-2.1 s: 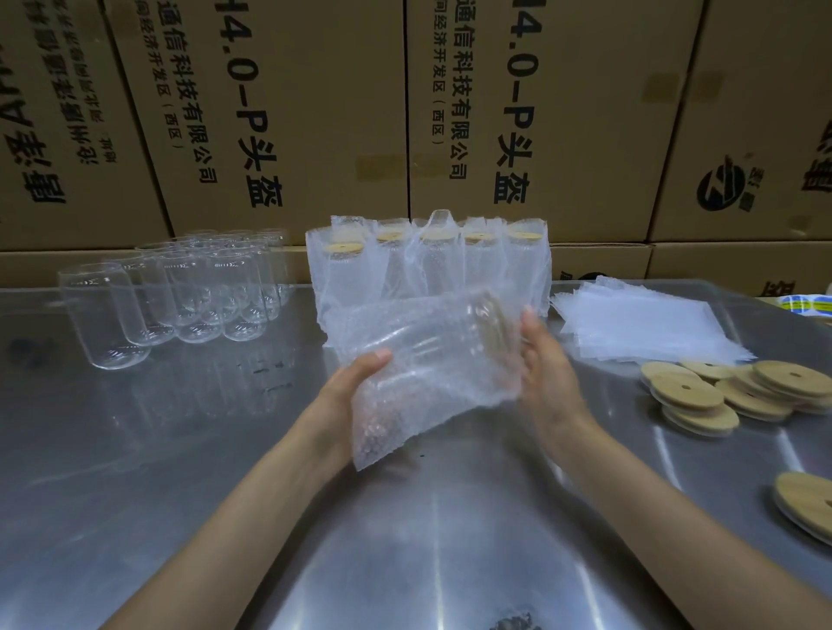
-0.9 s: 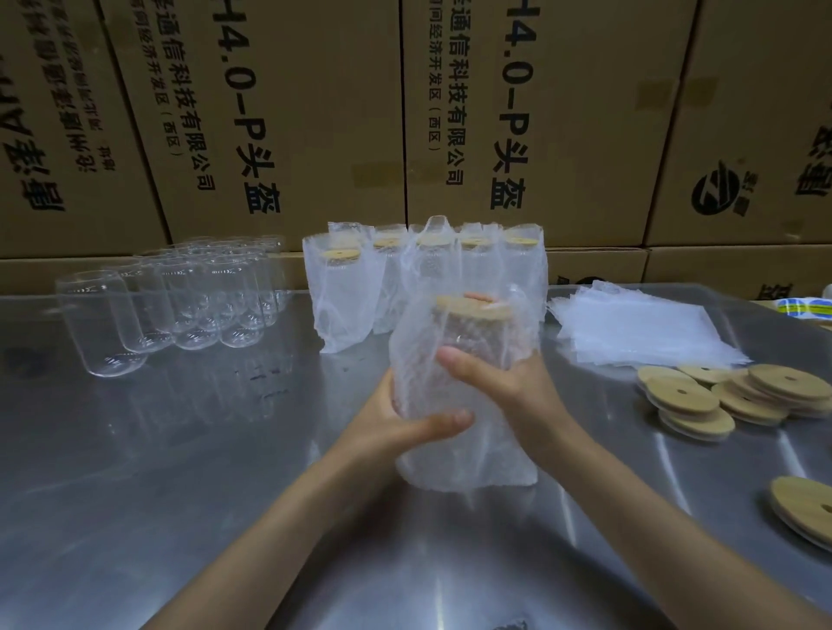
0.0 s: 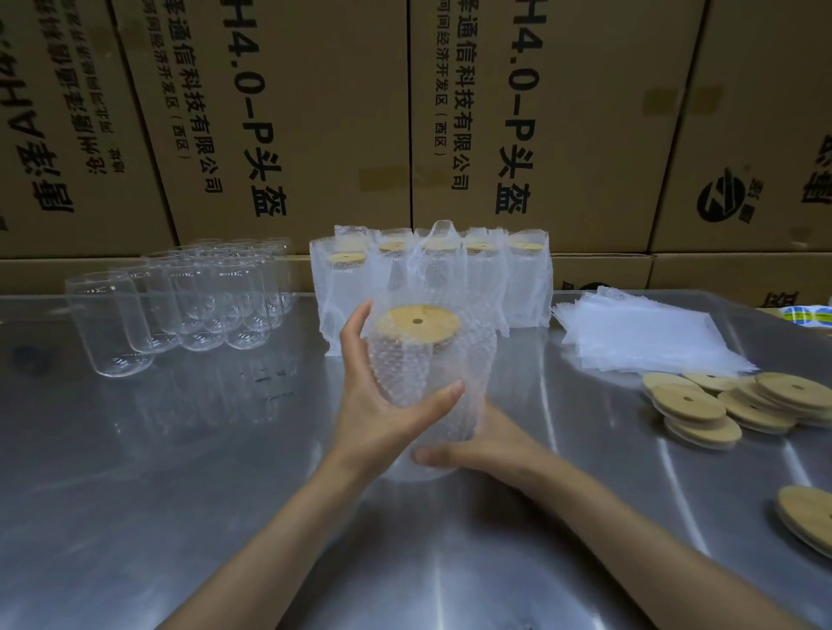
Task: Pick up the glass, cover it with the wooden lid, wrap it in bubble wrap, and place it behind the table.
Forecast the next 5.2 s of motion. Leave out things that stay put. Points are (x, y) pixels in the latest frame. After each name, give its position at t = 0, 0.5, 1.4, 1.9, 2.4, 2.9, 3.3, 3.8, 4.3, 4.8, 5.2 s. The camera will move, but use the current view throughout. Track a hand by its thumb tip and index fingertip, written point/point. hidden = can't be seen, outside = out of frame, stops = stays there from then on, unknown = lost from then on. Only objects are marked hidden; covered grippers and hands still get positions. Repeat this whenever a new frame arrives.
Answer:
bubble-wrapped glass with wooden lid: (426, 387) (441, 337) (407, 295) (399, 294) stops
clear glass: (109, 326) (109, 326) (109, 326) (109, 326) (109, 326) (109, 326) (109, 326) (109, 326) (109, 326) (115, 322) (128, 325)
left hand: (465, 393)/(385, 300) (330, 339)/(307, 326) (356, 321)/(322, 305) (354, 316)/(327, 298) (353, 321)/(320, 302) (337, 358)/(336, 345) (366, 404)/(367, 403) (237, 354)/(190, 335) (163, 331)/(68, 342) (139, 327)/(73, 333) (159, 329)/(97, 333)
right hand: (402, 456)/(413, 364) (409, 360)/(451, 324) (382, 310)/(416, 289) (377, 311)/(409, 290) (377, 316)/(426, 296) (415, 350)/(421, 343) (412, 396)/(409, 397) (404, 409)/(402, 415) (392, 421)/(393, 429) stops

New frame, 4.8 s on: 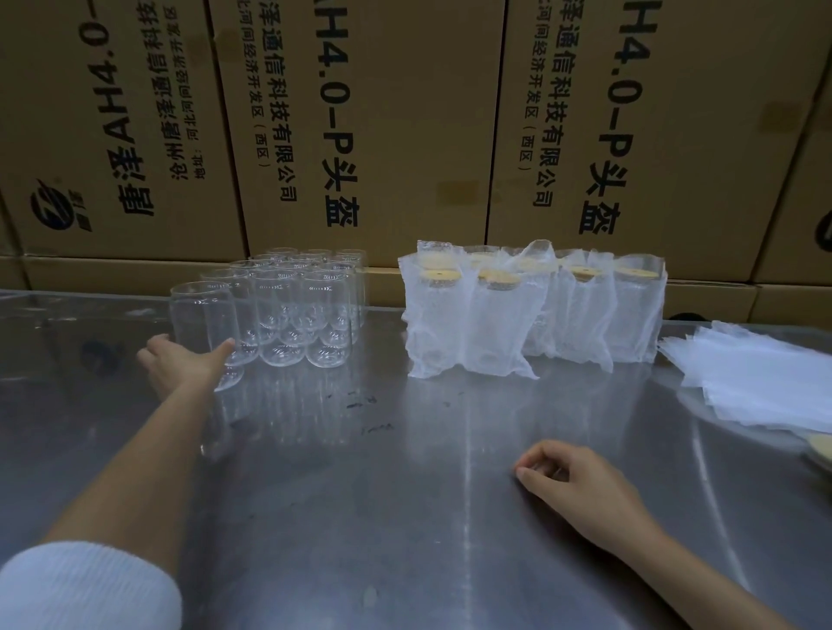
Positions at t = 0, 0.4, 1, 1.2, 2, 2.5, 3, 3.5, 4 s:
clear glass: (207, 334) (219, 337) (402, 354) (534, 400) (635, 447) (642, 453) (645, 455) (646, 454) (656, 461)
round wooden lid: outside outside outside outside outside outside outside outside (775, 355)
left hand: (230, 340)/(165, 343) (249, 343)/(187, 344) (431, 385)/(382, 344) (568, 437)/(505, 374) (666, 492)/(602, 425) (658, 500)/(593, 431) (660, 501)/(600, 433) (662, 502)/(599, 432) (682, 506)/(606, 432)
right hand: (516, 471)/(518, 482) (515, 470)/(518, 482) (534, 444)/(535, 443) (549, 444)/(565, 406) (603, 510)/(627, 443) (732, 480)/(734, 426) (811, 472)/outside (793, 453)/(794, 431) (722, 347)/(710, 326)

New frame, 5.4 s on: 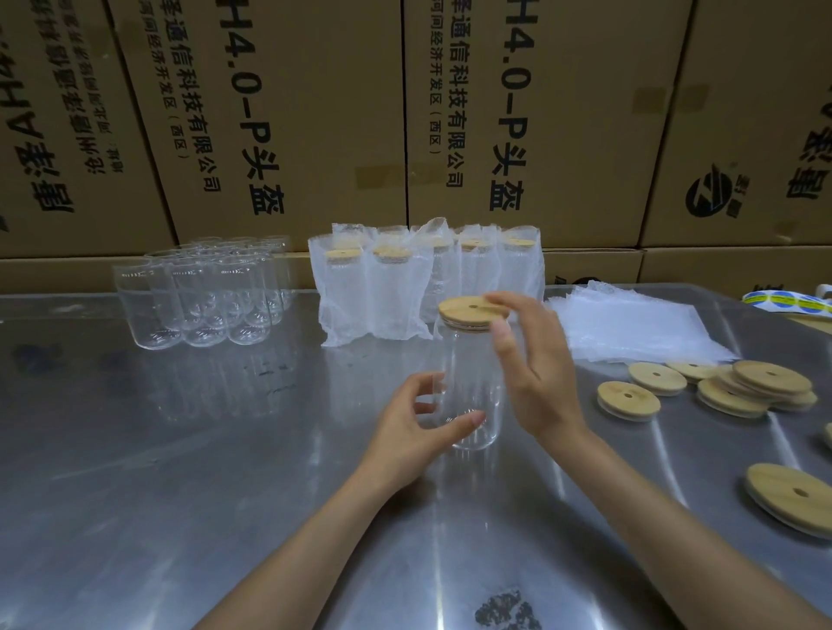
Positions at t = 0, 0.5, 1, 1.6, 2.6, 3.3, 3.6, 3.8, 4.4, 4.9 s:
clear glass: (471, 383) (475, 382) (475, 380) (476, 381) (476, 384) (476, 384) (496, 363) (495, 333) (475, 351) (449, 366)
round wooden lid: (473, 310) (476, 309) (476, 309) (477, 309) (477, 309) (477, 309) (522, 304) (563, 291) (539, 331) (512, 348)
bubble wrap bag: (634, 325) (634, 325) (621, 319) (566, 322) (449, 370) (409, 377) (399, 383) (395, 387) (399, 377) (391, 394)
left hand: (479, 412)/(448, 370) (482, 414)/(455, 375) (482, 415)/(457, 374) (484, 415)/(459, 375) (418, 392)/(417, 358) (382, 348)/(383, 347) (387, 365)/(387, 365) (397, 368)/(395, 372) (396, 351)/(392, 370) (473, 372)/(454, 388)
right hand: (497, 316)/(481, 296) (549, 345)/(561, 339) (578, 355)/(591, 346) (577, 322)/(574, 322) (492, 370)/(487, 373) (461, 351)/(491, 279) (484, 336)/(531, 292) (524, 305)/(570, 285) (497, 327)/(544, 333) (476, 341)/(512, 362)

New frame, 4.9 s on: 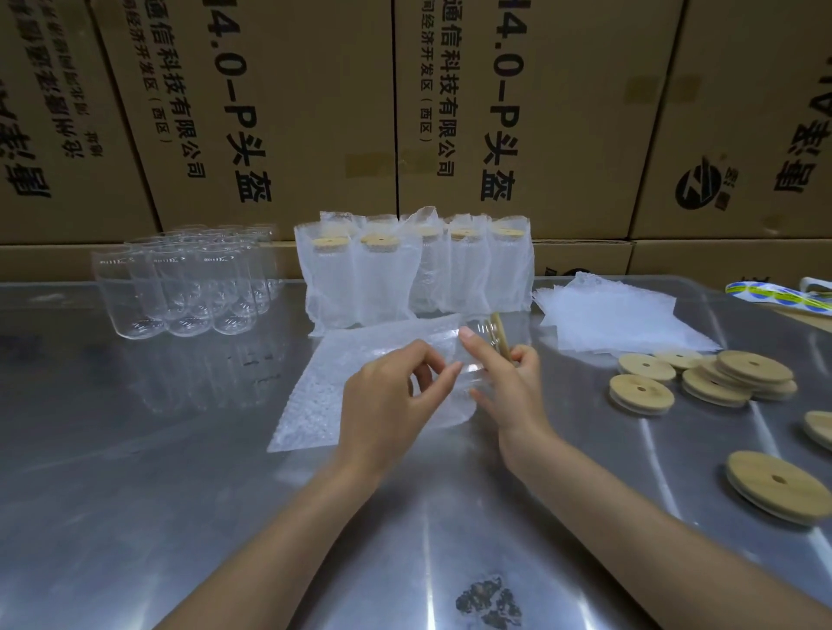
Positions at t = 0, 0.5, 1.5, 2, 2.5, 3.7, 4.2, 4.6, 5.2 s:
clear glass: (435, 356) (438, 365) (426, 364) (426, 363) (404, 331) (459, 381) (455, 383) (453, 384) (411, 357)
round wooden lid: (499, 338) (507, 354) (498, 357) (495, 359) (449, 289) (452, 308) (450, 316) (447, 314) (408, 300)
bubble wrap bag: (370, 382) (409, 366) (423, 364) (422, 363) (400, 332) (455, 375) (452, 376) (453, 379) (410, 351)
left hand: (458, 361)/(439, 378) (401, 320)/(402, 311) (386, 334)/(394, 327) (390, 333)/(392, 338) (353, 318)/(379, 324) (480, 402)/(468, 339) (480, 398)/(434, 309) (494, 385)/(432, 275) (459, 351)/(372, 262)
right hand: (463, 330)/(499, 352) (478, 336)/(485, 353) (471, 349)/(463, 351) (469, 351)/(458, 355) (451, 339)/(427, 345) (428, 358)/(433, 313) (422, 342)/(443, 296) (416, 333)/(439, 284) (379, 408)/(429, 327)

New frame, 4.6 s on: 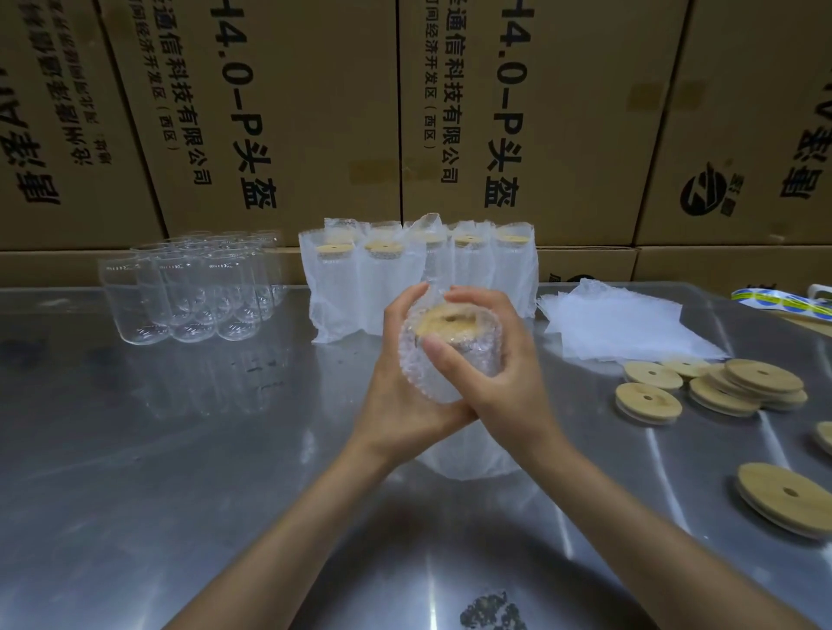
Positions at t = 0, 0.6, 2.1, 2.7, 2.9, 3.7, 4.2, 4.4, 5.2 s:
clear glass: (458, 394) (414, 365) (435, 291) stops
round wooden lid: (451, 323) (411, 308) (432, 248) stops
bubble wrap bag: (458, 388) (414, 359) (436, 287) stops
left hand: (499, 395)/(436, 283) (464, 360)/(377, 270) (360, 313)/(304, 293) (360, 318)/(302, 294) (357, 322)/(295, 300) (313, 380)/(323, 367) (240, 317)/(210, 270) (237, 313)/(209, 259) (230, 294)/(231, 285)
right hand: (420, 342)/(443, 292) (382, 417)/(433, 335) (410, 301)/(454, 273) (406, 302)/(458, 277) (410, 310)/(467, 286) (384, 392)/(403, 375) (362, 390)/(376, 378) stops

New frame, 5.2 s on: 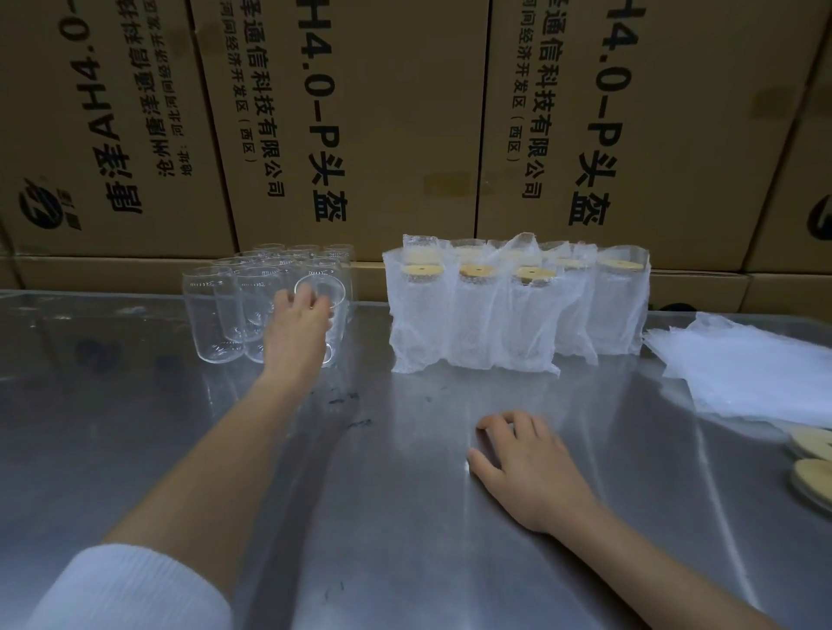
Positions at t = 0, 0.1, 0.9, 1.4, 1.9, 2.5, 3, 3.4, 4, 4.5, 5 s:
clear glass: (318, 321) (328, 328) (600, 438) (604, 432) (595, 429) (601, 432) (601, 432) (598, 432) (598, 434) (602, 437) (607, 436)
round wooden lid: (815, 481) (815, 481) (815, 481) (815, 481) (815, 481) (777, 466) (659, 445) (650, 328) (604, 346) (610, 349) (595, 343)
left hand: (316, 318)/(316, 307) (324, 325)/(325, 316) (608, 437)/(615, 377) (607, 446)/(572, 405) (593, 440)/(557, 403) (592, 448)/(555, 409) (617, 475)/(548, 411) (624, 482)/(554, 410) (626, 480)/(561, 415) (630, 481)/(568, 417) (646, 493)/(576, 420)
right hand: (467, 443)/(475, 423) (467, 443)/(478, 421) (561, 476)/(613, 406) (596, 451)/(625, 400) (615, 459)/(618, 399) (714, 474)/(736, 453) (654, 450)/(652, 435) (658, 343)/(666, 314) (595, 390)/(607, 345) (633, 378)/(615, 346) (685, 405)/(689, 394)

